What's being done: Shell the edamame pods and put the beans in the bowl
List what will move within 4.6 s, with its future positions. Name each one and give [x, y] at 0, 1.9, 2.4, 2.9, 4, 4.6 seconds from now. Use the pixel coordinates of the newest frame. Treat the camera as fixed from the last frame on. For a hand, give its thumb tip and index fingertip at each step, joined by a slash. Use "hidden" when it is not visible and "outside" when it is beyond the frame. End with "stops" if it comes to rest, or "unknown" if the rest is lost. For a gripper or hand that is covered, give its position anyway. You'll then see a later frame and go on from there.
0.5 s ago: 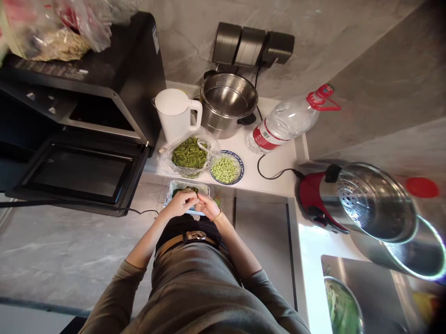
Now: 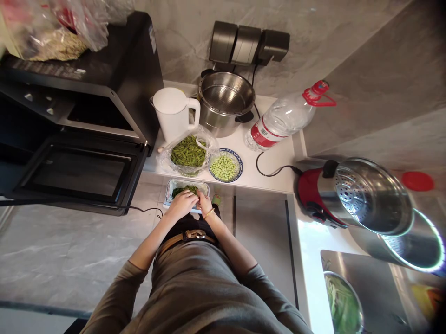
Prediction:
green edamame pod: [197, 194] [193, 189] [193, 189] [194, 188] [192, 189] [185, 190]
left hand: [197, 199]/[196, 202] [189, 194]/[194, 193] [190, 188]/[192, 192] [191, 187]/[193, 187] [192, 186]/[193, 189] [184, 190]/[188, 189]
right hand: [196, 188]/[200, 198] [193, 192]/[197, 198] [192, 188]/[196, 195] [193, 188]/[195, 194] [193, 188]/[194, 197] [202, 191]/[198, 186]

